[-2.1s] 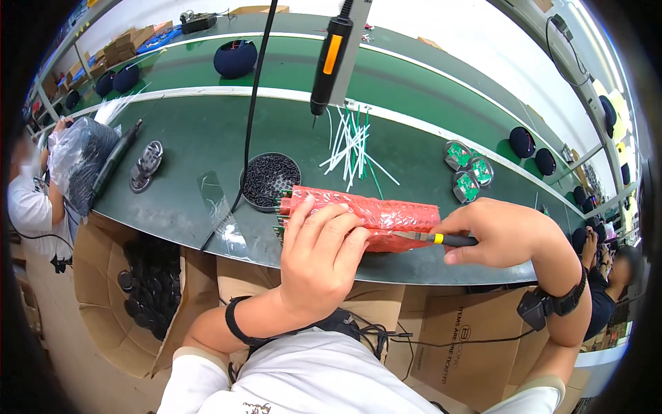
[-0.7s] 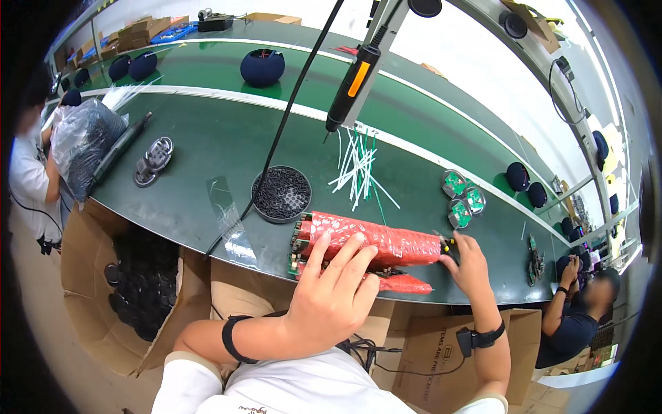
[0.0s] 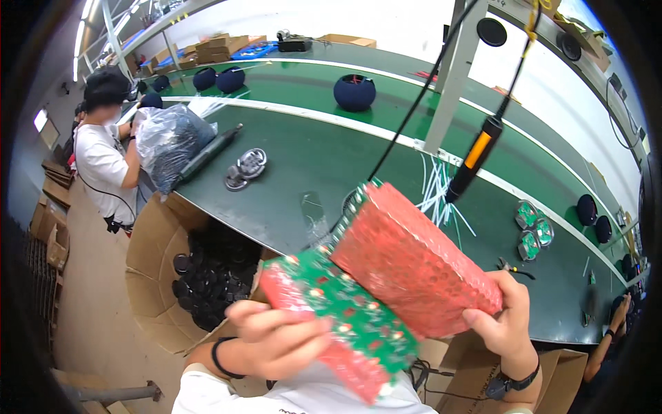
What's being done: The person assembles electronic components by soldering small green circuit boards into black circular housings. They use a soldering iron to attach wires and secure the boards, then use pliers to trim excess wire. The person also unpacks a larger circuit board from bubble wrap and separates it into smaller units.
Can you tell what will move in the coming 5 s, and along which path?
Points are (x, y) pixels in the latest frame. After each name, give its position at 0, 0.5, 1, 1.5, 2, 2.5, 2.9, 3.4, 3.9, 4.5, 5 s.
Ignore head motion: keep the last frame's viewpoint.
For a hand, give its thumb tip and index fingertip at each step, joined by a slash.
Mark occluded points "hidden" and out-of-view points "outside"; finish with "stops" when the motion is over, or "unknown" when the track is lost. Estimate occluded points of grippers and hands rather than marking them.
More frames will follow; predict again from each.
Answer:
yellow and black cutting pliers: (512, 270) (512, 270) (512, 270) (512, 270) (530, 294) (451, 344) (445, 350) (449, 338) (448, 334) (445, 333) (440, 341)
red bubble-wrapped stack of circuit boards: (409, 264) (320, 134) (353, 146) (351, 153) stops
large green circuit board panel: (346, 310) (270, 140) (309, 134) (254, 88) (400, 289) (419, 259) (421, 267) (421, 271) (421, 278) (420, 281) (416, 293)
left hand: (311, 344)/(324, 339) (236, 113)/(250, 115) (322, 158)/(301, 147) (226, 98)/(232, 91) (385, 316)/(383, 276) (412, 294)/(401, 253) (409, 290)/(402, 262) (409, 295)/(404, 260) (406, 303)/(403, 266) (402, 303)/(401, 269) (393, 278)/(402, 267)
right hand: (463, 313)/(474, 283) (337, 140)/(335, 141) (347, 167)/(365, 153) (492, 272)/(510, 253) (519, 296)/(527, 292) (428, 354)/(433, 337) (424, 361)/(421, 352) (429, 348)/(428, 341) (430, 346)/(428, 335) (426, 342)/(425, 329) (417, 352)/(413, 340)

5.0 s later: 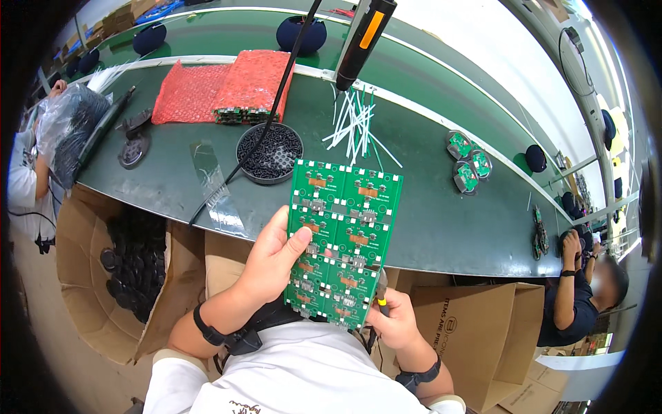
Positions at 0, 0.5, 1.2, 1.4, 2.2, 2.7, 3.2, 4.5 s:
yellow and black cutting pliers: (382, 298) (387, 295) (392, 280) (398, 271) (417, 142) (439, 231) (393, 212) (381, 291)
large green circuit board panel: (340, 242) (343, 254) (341, 259) (343, 261) (332, 262) (339, 254) (375, 284) (321, 210)
left hand: (308, 227)/(319, 213) (313, 237)/(320, 223) (315, 249)/(322, 227) (315, 250)/(322, 232) (298, 229)/(318, 218) (287, 278)/(317, 227) (348, 264)/(350, 250) (304, 205)/(283, 172)
right hand: (358, 309)/(350, 295) (367, 307)/(358, 295) (370, 292)/(364, 276) (378, 282)/(373, 268) (410, 151)/(412, 149) (415, 266)/(419, 238) (372, 249)/(363, 220) (365, 302)/(365, 285)

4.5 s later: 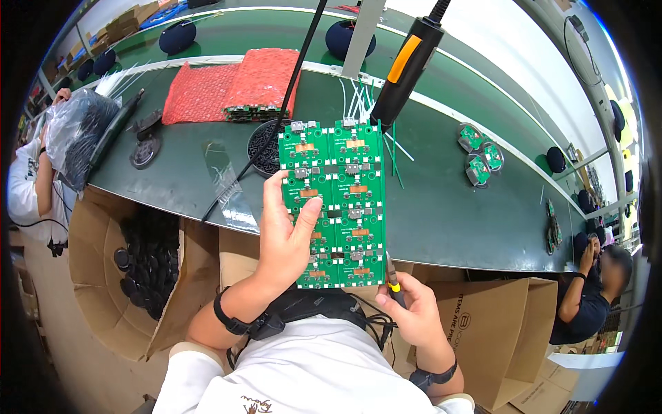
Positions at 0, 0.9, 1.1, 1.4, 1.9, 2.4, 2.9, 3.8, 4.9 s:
yellow and black cutting pliers: (394, 285) (388, 296) (386, 302) (386, 297) (392, 282) (390, 289) (394, 286) (398, 269) (397, 263)
large green circuit board panel: (334, 204) (327, 195) (329, 199) (330, 202) (339, 212) (343, 223) (349, 236) (351, 244) (190, 111)
left hand: (317, 200)/(296, 167) (307, 194)/(285, 159) (308, 194)/(289, 161) (307, 193)/(292, 164) (318, 209)/(297, 173) (323, 213)/(307, 178) (328, 222)/(315, 186) (328, 231)/(318, 192) (173, 75)/(151, 59)
right hand: (378, 297)/(379, 280) (371, 305)/(369, 292) (369, 314)/(365, 304) (369, 312)/(364, 299) (376, 291)/(373, 274) (372, 303)/(364, 289) (377, 301)/(369, 293) (379, 280)/(375, 264) (380, 276)/(375, 267)

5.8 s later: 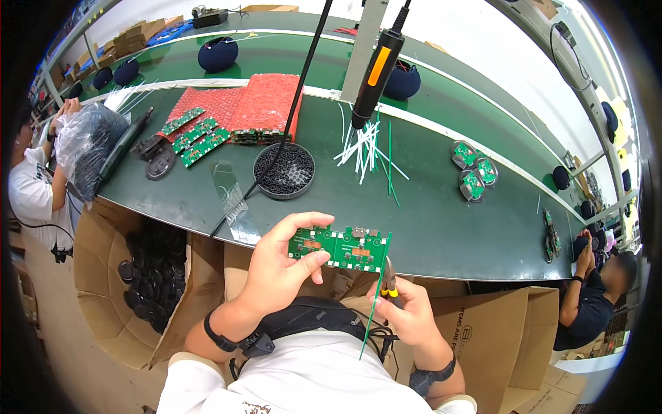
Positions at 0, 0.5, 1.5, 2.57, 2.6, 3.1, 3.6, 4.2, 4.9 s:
yellow and black cutting pliers: (390, 290) (420, 174) (439, 196) stops
small green circuit board: (363, 249) (350, 231) (360, 243) (382, 227) (384, 222) (377, 222) (379, 226) (367, 221) (394, 236)
small green circuit board: (313, 244) (311, 228) (325, 241) (272, 223) (250, 208) (194, 180) stops
black round housing: (159, 164) (159, 164) (159, 164) (159, 164) (159, 164) (166, 166) (183, 172) (263, 216) (346, 240)
thin green board edge strip: (375, 297) (404, 179) (374, 139) stops
left hand: (326, 256)/(328, 219) (323, 236)/(324, 208) (334, 253)/(335, 215) (280, 221)/(276, 204) (257, 206)/(252, 191) (161, 169)/(145, 166) (164, 162)/(153, 159) (246, 218)/(237, 208) (346, 281)/(326, 246)
right hand: (372, 301)/(368, 295) (408, 180)/(407, 178) (369, 242)/(370, 223) (374, 225)/(379, 216) (380, 217)/(386, 209) (376, 219)/(379, 212) (378, 220)/(379, 207) (378, 217)/(380, 204) (403, 251)/(406, 243)

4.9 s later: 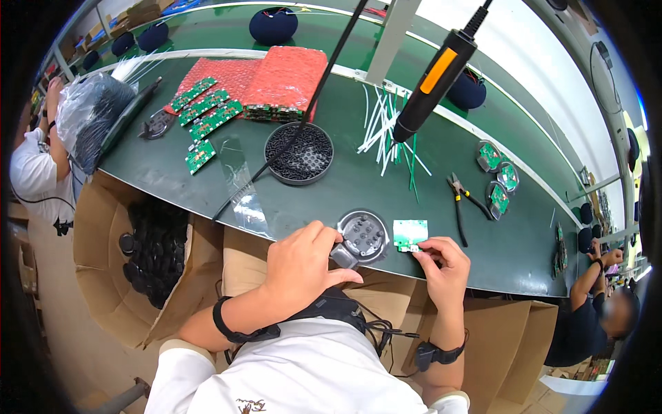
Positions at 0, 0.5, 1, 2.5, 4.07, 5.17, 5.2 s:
small green circuit board: (411, 235) (418, 234) (363, 280) hidden (372, 236) (375, 240) (375, 240)
black round housing: (361, 237) (363, 237) (363, 235) (373, 255) (371, 236) (373, 243) (373, 243)
black and orange electric screwdriver: (434, 83) (434, 83) (434, 83) (434, 83) (434, 83) (429, 112) (434, 117)
left hand: (356, 279)/(338, 240) (358, 280)/(347, 245) (353, 273)/(357, 272) (370, 262)/(367, 241) (360, 275)/(366, 246) (320, 157)/(317, 152) (321, 157)/(318, 152)
right hand: (418, 252)/(422, 244) (419, 255)/(427, 246) (357, 301)/(365, 291) (379, 262)/(381, 244) (375, 251)/(380, 226) (399, 113)/(401, 88) (403, 120)/(404, 93)

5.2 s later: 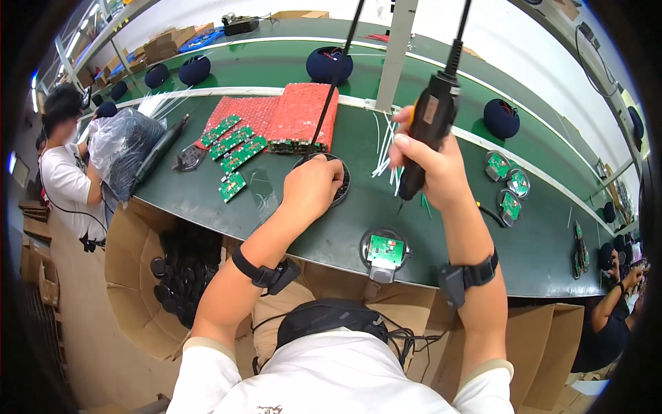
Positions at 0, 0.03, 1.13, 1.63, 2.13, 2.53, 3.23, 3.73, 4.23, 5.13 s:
small green circuit board: (386, 250) (386, 250) (384, 251) (384, 251) (385, 252) (387, 250) (385, 251) (398, 277) (521, 213) (536, 210)
black round housing: (384, 253) (384, 253) (382, 251) (382, 252) (383, 253) (384, 252) (384, 253) (398, 274) (519, 215) (535, 211)
black and orange electric screwdriver: (427, 132) (431, 137) (465, 173) (456, 169) (453, 176) (449, 175) (428, 183) (430, 93) stops
left hand: (337, 183)/(334, 179) (338, 183)/(335, 179) (366, 230)/(368, 220) (369, 238)/(372, 228) (377, 254)/(385, 228) (378, 255)/(383, 225) (376, 252)/(378, 225) (387, 275)/(396, 249) (381, 223)/(379, 217) (385, 222)/(382, 217)
right hand: (396, 138)/(397, 115) (399, 144)/(400, 120) (420, 161)/(426, 164) (405, 159)/(408, 150) (399, 168)/(406, 159) (391, 171)/(401, 162) (377, 182)/(387, 176) (424, 255)/(423, 276) (530, 231)/(525, 233) (542, 225)/(543, 229)

